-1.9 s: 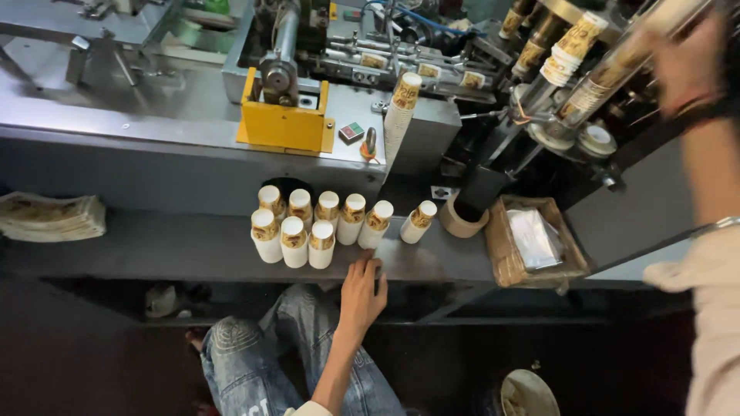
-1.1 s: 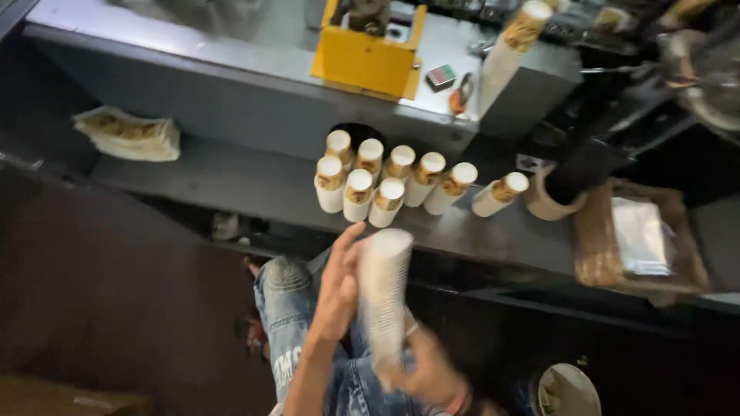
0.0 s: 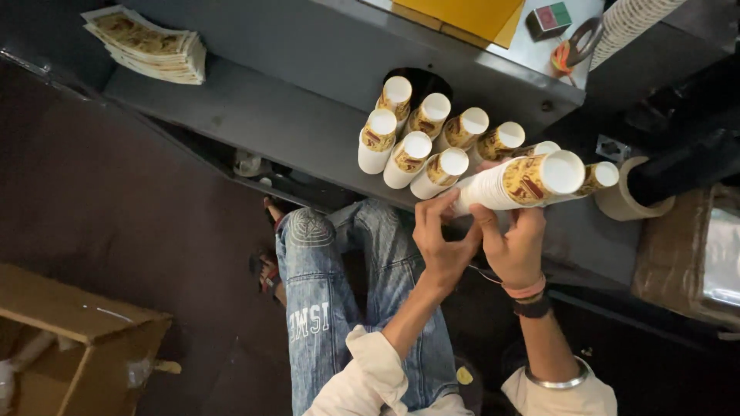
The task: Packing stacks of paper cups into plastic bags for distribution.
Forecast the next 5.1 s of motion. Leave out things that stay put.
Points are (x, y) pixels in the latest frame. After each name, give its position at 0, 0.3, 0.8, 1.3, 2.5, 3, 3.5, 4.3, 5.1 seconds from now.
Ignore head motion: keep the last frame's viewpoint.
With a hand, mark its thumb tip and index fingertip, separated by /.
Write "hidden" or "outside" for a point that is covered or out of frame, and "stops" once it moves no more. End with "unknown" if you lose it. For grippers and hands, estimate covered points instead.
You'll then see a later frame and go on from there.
long stack of paper cups: (515, 185) (557, 185) (633, 174) (547, 195) hidden hidden hidden hidden hidden
small stack of paper cups: hidden hidden hidden hidden hidden hidden hidden (576, 208) (553, 163)
left hand: (481, 212)/(454, 191) (487, 206)/(456, 188) (470, 214)/(453, 200) (512, 222)/(485, 197) (373, 275)/(371, 263) (375, 276)/(372, 265) (384, 281)/(380, 269) stops
right hand: (475, 208)/(497, 177) (493, 200)/(537, 157) (579, 192)/(635, 174) (508, 217)/(534, 190) (670, 134)/(725, 95) unknown

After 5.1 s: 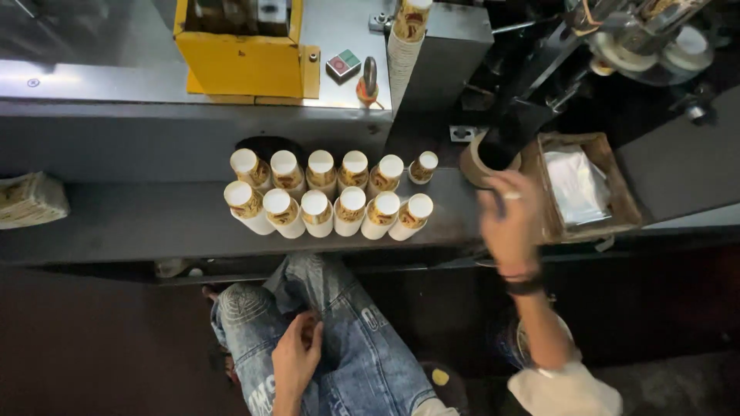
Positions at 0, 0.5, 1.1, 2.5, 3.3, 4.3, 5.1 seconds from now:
stack of paper cups: (412, 216) (412, 216) (412, 216) (412, 216) (412, 216) (412, 216) (339, 403)
bundle of clear plastic bags: (575, 185) (570, 189) (522, 237) (325, 363) (292, 337) (361, 261) (307, 381)
clear plastic bag: hidden hidden hidden hidden (272, 376) (405, 282) (338, 391)
left hand: (320, 325)/(313, 315) (321, 328)/(313, 317) (331, 337)/(324, 321) (322, 366)/(325, 367) (322, 332)/(321, 324) (398, 251)/(402, 247) (330, 391)/(328, 377)
right hand: (485, 194)/(494, 177) (594, 200)/(594, 199) (548, 233)/(548, 234) (323, 351)/(323, 315) (346, 322)/(335, 309) (414, 228)/(410, 224) (341, 374)/(339, 390)

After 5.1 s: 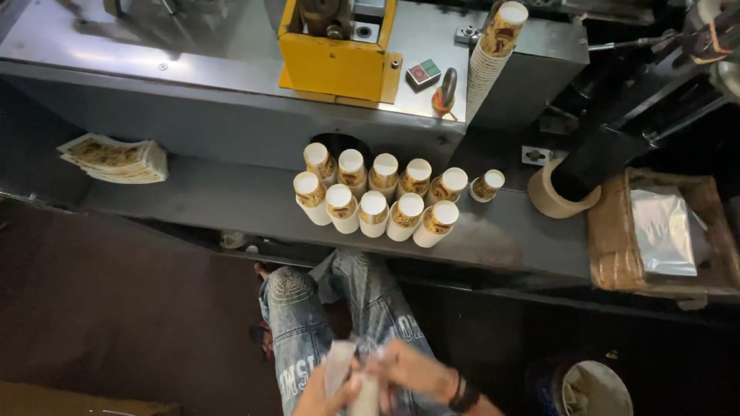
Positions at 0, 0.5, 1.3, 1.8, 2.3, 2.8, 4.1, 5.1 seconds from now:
stack of paper cups: (436, 223) (436, 223) (436, 223) (436, 223) (436, 223) (436, 223) (439, 282) hidden
bundle of clear plastic bags: (339, 365) (326, 364) (307, 363) (348, 350) (369, 356) (325, 345) (400, 303) hidden
clear plastic bag: hidden hidden hidden hidden hidden (316, 379) (439, 285) hidden
right hand: (373, 367)/(369, 381) (357, 348)/(339, 350) (380, 331)/(357, 325) (391, 328)/(369, 319) (402, 303)/(394, 301) (370, 331)/(361, 329) (439, 250)/(439, 240) (338, 360)/(333, 345)

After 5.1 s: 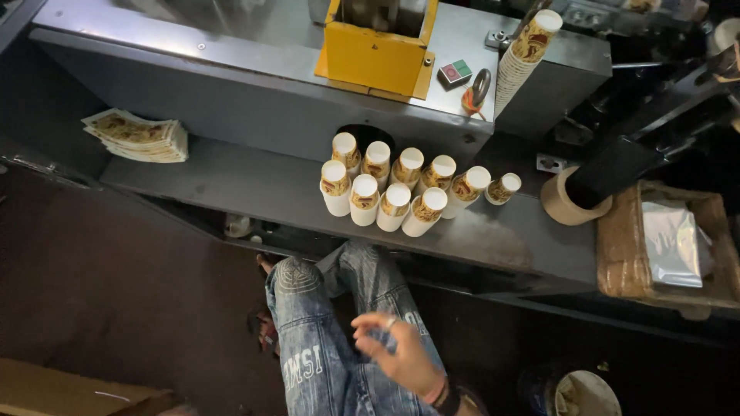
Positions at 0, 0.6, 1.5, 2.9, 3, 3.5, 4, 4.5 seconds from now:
stack of paper cups: (424, 211) (424, 211) (424, 211) (356, 366) (349, 384) (359, 384) hidden hidden
bundle of clear plastic bags: hidden (351, 341) (319, 344) (366, 300) (368, 302) (327, 349) (337, 346) (349, 343)
left hand: (301, 410)/(309, 396) (358, 360)/(333, 310) (363, 369)/(369, 374) (391, 307)/(389, 313) (390, 320)/(388, 325) (352, 374)/(358, 361) unknown
right hand: (357, 347)/(350, 333) (353, 351)/(354, 346) (376, 321)/(366, 330) (401, 339)/(392, 335) (397, 352)/(386, 344) (364, 334)/(354, 337) (361, 320)/(352, 316) (340, 345)/(343, 322)

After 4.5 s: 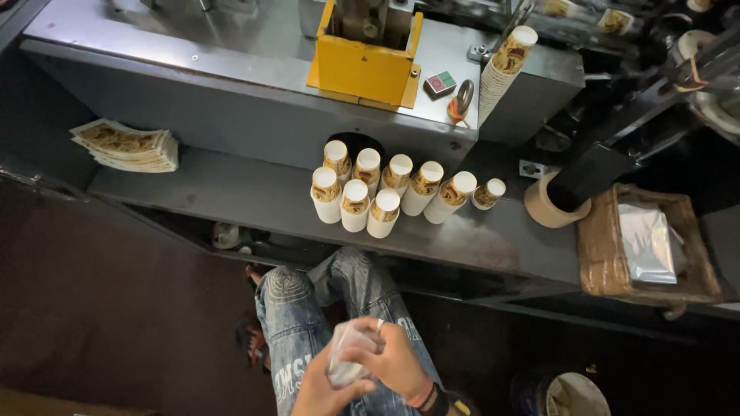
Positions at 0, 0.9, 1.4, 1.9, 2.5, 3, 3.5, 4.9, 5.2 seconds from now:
stack of paper cups: (383, 213) (383, 213) (383, 213) (383, 213) (350, 404) (344, 392) hidden hidden hidden
bundle of clear plastic bags: (350, 352) (314, 350) (368, 381) (344, 236) (361, 333) (313, 360) hidden (335, 360) (318, 346)
clear plastic bag: hidden (345, 381) (362, 407) (373, 252) (358, 398) (344, 388) hidden hidden hidden
left hand: (363, 372)/(344, 330) (343, 350)/(349, 348) (376, 397)/(376, 387) (374, 224)/(379, 224) (379, 346)/(380, 349) (335, 379)/(344, 366) unknown
right hand: (343, 354)/(344, 331) (358, 334)/(346, 328) (375, 392)/(359, 390) (405, 198)/(405, 190) (382, 390)/(374, 385) (347, 345)/(337, 355) (357, 335)/(354, 321) (356, 342)/(358, 339) (355, 359)/(346, 355)

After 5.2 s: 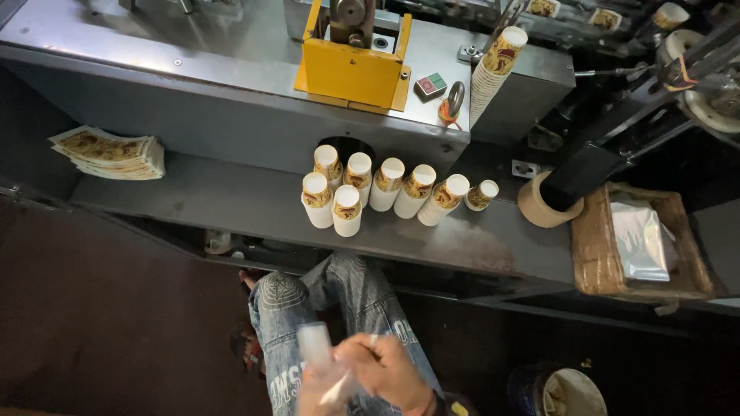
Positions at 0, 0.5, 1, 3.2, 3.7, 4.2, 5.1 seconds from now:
small stack of paper cups: (482, 194) (482, 194) (482, 194) (482, 194) (551, 25) hidden hidden
tall stack of paper cups: (495, 73) (495, 73) (495, 73) (495, 73) (495, 73) (518, 119) (505, 181)
bundle of clear plastic bags: (317, 352) (316, 360) (304, 361) hidden (266, 369) (252, 383) (310, 399)
left hand: (344, 363)/(348, 353) (352, 364)/(354, 354) (338, 372)/(340, 366) unknown
right hand: (354, 364)/(345, 360) (346, 346)/(337, 335) (359, 352)/(360, 374) (476, 205)/(502, 183) (512, 46)/(554, 14) (491, 141)/(523, 121) (472, 210)/(487, 191)

